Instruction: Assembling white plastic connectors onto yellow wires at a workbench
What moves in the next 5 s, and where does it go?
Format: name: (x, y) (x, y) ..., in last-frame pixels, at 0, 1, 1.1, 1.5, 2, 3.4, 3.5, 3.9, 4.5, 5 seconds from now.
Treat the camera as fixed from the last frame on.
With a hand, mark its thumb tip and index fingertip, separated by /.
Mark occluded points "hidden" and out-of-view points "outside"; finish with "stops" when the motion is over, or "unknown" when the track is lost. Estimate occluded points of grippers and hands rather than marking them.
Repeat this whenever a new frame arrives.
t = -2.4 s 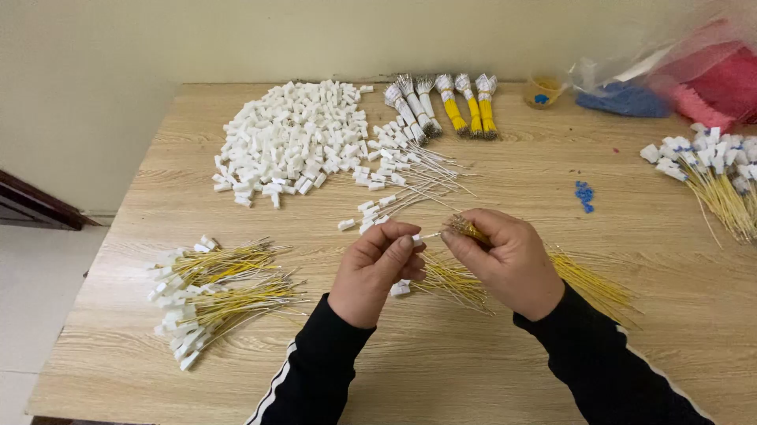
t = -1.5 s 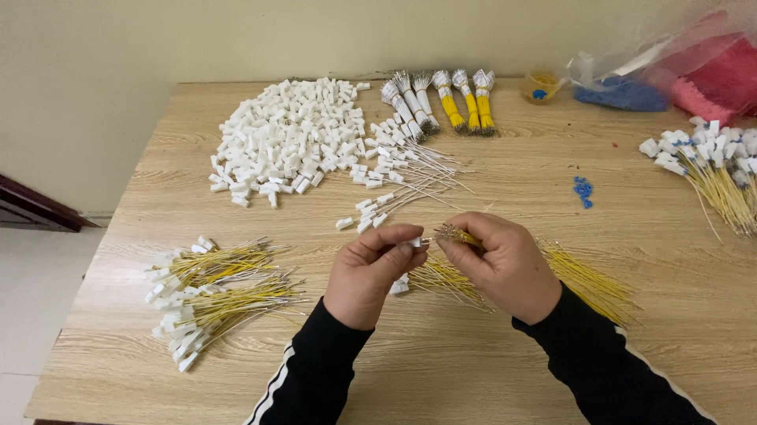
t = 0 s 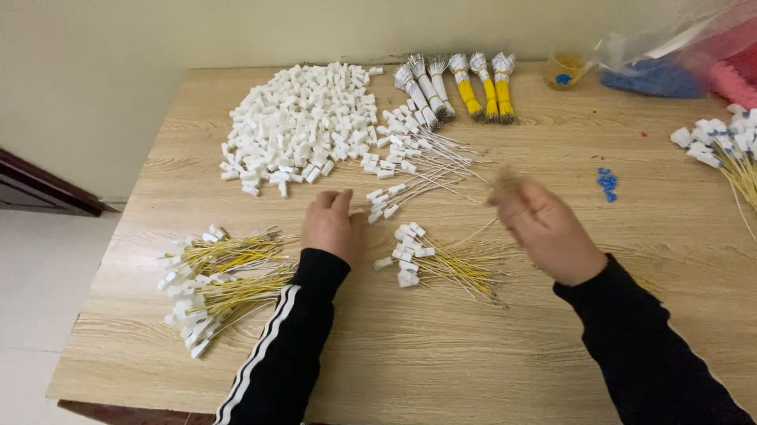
handful of yellow wires: (506, 187) (472, 226) (472, 228) (481, 225) (478, 224) (460, 225) (459, 227) (457, 224) (468, 213) (474, 217)
white connector with white lead: hidden hidden hidden (419, 230) (428, 231) (430, 235) (434, 237) hidden hidden hidden
left hand: (357, 217)/(350, 194) (436, 237)/(439, 229) (436, 236)/(440, 231) (431, 232)/(430, 219) (415, 223)/(428, 217) (420, 227)/(430, 222) (426, 231)/(434, 225) (373, 211)/(373, 200) (373, 216)/(363, 205) (423, 227)/(424, 212)
right hand: (499, 194)/(488, 207) (460, 233)/(458, 235) (450, 236)/(450, 240) (455, 230)/(453, 225) (453, 234)/(461, 234) (448, 231)/(453, 231) (447, 234)/(452, 237) (452, 234)/(458, 243) (461, 219)/(463, 225) (459, 228)/(457, 225)

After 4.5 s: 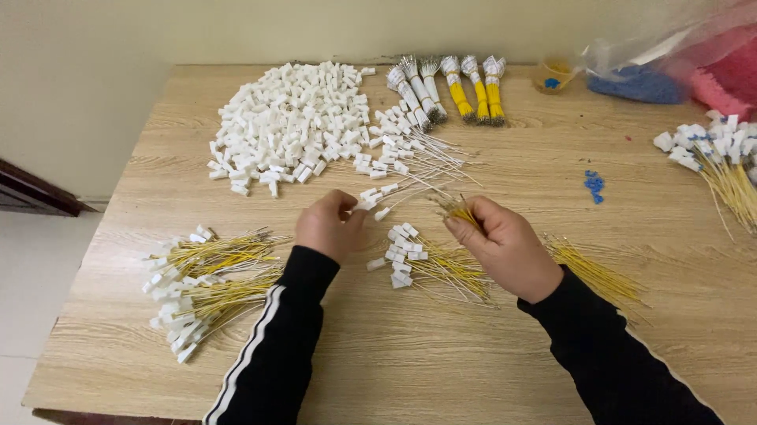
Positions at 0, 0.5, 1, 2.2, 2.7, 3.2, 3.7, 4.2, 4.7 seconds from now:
handful of yellow wires: (464, 214) (470, 217) (470, 224) (459, 230) (449, 230) (519, 183) (466, 215) (454, 221) (464, 216)
white connector with white lead: (356, 210) hidden hidden (419, 235) (423, 242) hidden hidden hidden hidden
white connector with white lead: hidden hidden (370, 210) (370, 210) (370, 210) (367, 206) (365, 203) (415, 223) (418, 226)
left hand: (366, 215)/(356, 205) (418, 227)/(420, 212) (430, 233)/(430, 216) (416, 235)/(418, 221) (424, 245)/(424, 231) (380, 223)/(377, 209) (368, 211)/(362, 200) (418, 227)/(417, 219) (417, 223)/(420, 222)
right hand: (456, 220)/(458, 225) (455, 228)/(452, 225) (456, 233)/(456, 236) (448, 238)/(447, 233) (441, 239)/(443, 239) (509, 182)/(492, 193) (459, 223)/(454, 235) (449, 230)/(448, 243) (456, 225)/(452, 231)

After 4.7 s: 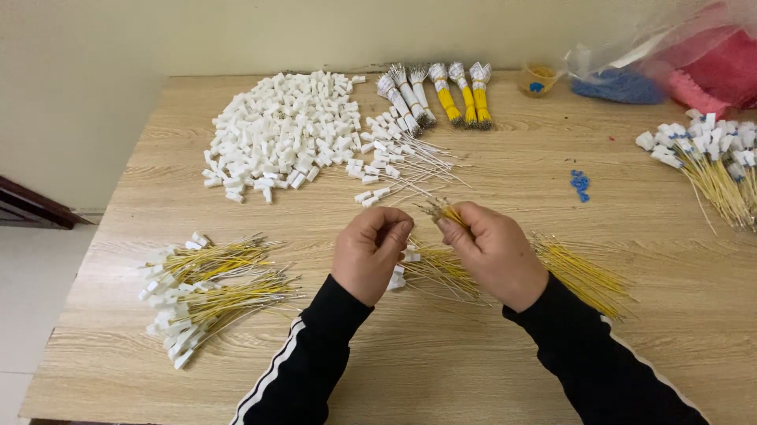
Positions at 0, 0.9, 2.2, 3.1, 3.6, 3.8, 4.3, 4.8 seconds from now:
handful of yellow wires: (450, 215) (455, 224) (437, 233) (461, 206) (451, 216) (448, 221) (458, 226) (454, 223)
left hand: (405, 223)/(408, 222) (406, 235)/(410, 220) (407, 239)/(408, 227) (375, 220)/(368, 204) (369, 221)/(371, 204) (383, 232)/(391, 212) (413, 226)/(414, 224) (404, 221)/(405, 223)
right hand: (443, 224)/(439, 230) (438, 231)/(442, 229) (432, 241)/(431, 235) (451, 210)/(448, 209) (443, 222)/(440, 231) (438, 225)/(436, 231) (438, 234)/(438, 236) (428, 231)/(433, 232)

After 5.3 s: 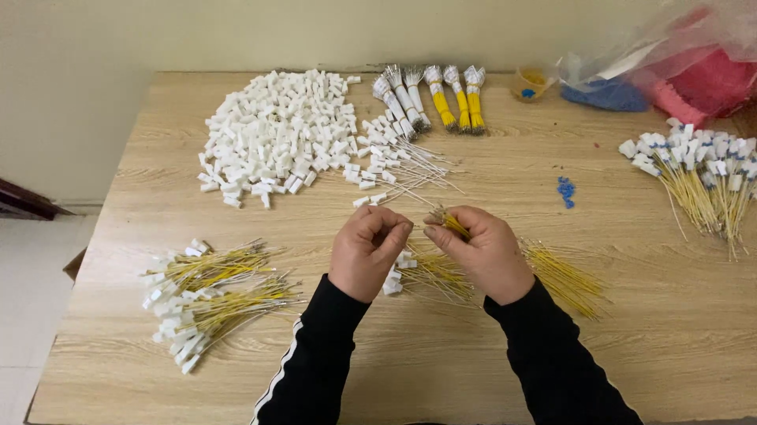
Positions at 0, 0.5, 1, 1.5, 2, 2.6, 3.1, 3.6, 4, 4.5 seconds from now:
handful of yellow wires: (452, 222) (431, 230) (451, 230) (446, 232) (442, 227) (500, 189) (481, 193) (461, 196) (463, 200) (451, 220)
left hand: (405, 224)/(407, 225) (407, 227)/(409, 230) (403, 228)/(403, 214) (398, 224)/(405, 214) (398, 228)/(402, 215) (393, 237)/(395, 228) (351, 198)/(343, 171) (355, 187)/(358, 171) (352, 188)/(351, 181) (419, 229)/(416, 223)
right hand: (426, 226)/(432, 230) (426, 234)/(420, 224) (440, 236)/(440, 231) (434, 237)/(433, 233) (433, 233)/(434, 231) (486, 187)/(472, 197) (472, 196)/(473, 213) (453, 200)/(454, 211) (448, 205)/(450, 210) (438, 229)/(438, 229)

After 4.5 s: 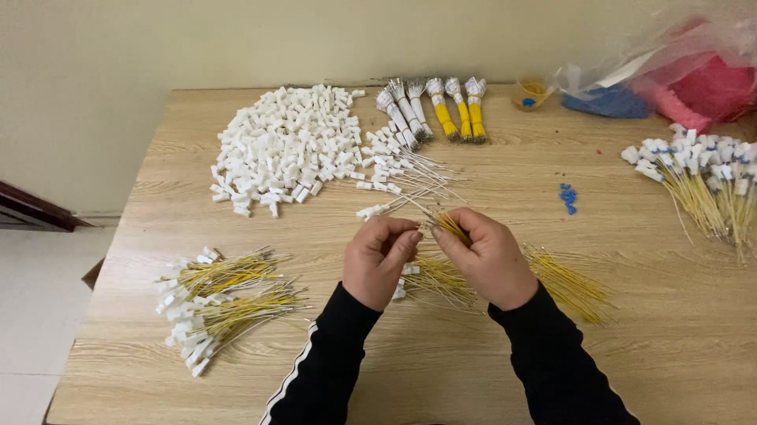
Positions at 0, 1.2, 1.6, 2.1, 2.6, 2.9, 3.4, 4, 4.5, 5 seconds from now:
handful of yellow wires: (448, 223) (448, 230) (443, 235) (442, 235) (440, 239) (437, 239) (427, 238) (474, 198) (448, 208) (437, 222)
left hand: (418, 232)/(416, 226) (393, 225)/(400, 227) (388, 225)/(398, 227) (386, 226)/(394, 227) (384, 225)/(394, 228) (391, 228)/(398, 232) (394, 234)/(399, 239) (360, 198)/(358, 191) (366, 190)/(361, 183) (414, 237)/(413, 227)
right hand: (436, 232)/(436, 232) (432, 239)/(437, 236) (426, 243)/(434, 242) (427, 243)/(435, 241) (426, 245)/(435, 245) (425, 243)/(430, 241) (417, 243)/(421, 244) (468, 198)/(464, 217) (444, 215)/(437, 230) (432, 232)/(431, 238)

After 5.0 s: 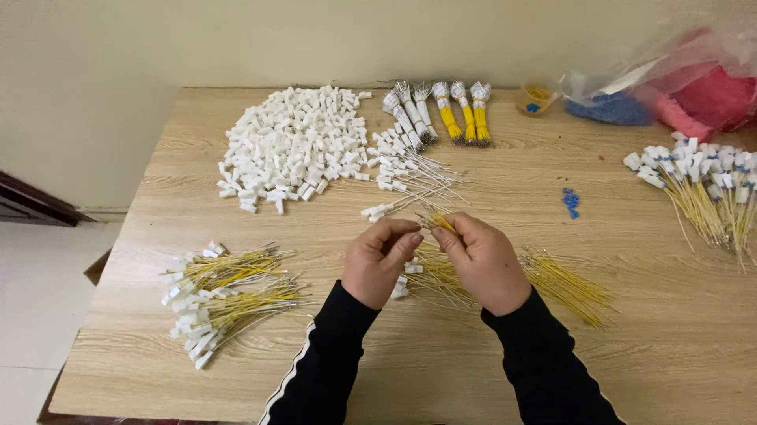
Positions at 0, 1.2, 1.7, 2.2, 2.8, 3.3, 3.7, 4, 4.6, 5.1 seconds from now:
handful of yellow wires: (442, 221) (456, 233) (450, 235) (443, 238) (434, 237) (457, 210) (449, 213) (452, 218) (444, 231) (446, 236)
left hand: (420, 235)/(418, 225) (420, 240)/(418, 226) (407, 242)/(411, 226) (407, 243)/(413, 226) (411, 244)/(415, 234) (386, 191)/(386, 176) (384, 192)/(384, 182) (378, 193)/(380, 183) (426, 240)/(424, 229) (424, 239)/(423, 231)
right hand: (437, 230)/(436, 237) (441, 243)/(441, 240) (440, 242)/(443, 239) (434, 243)/(430, 239) (429, 244)/(428, 237) (451, 220)/(446, 222) (449, 217)/(446, 223) (451, 224)/(445, 228) (442, 236)/(438, 239) (435, 241)/(436, 238)

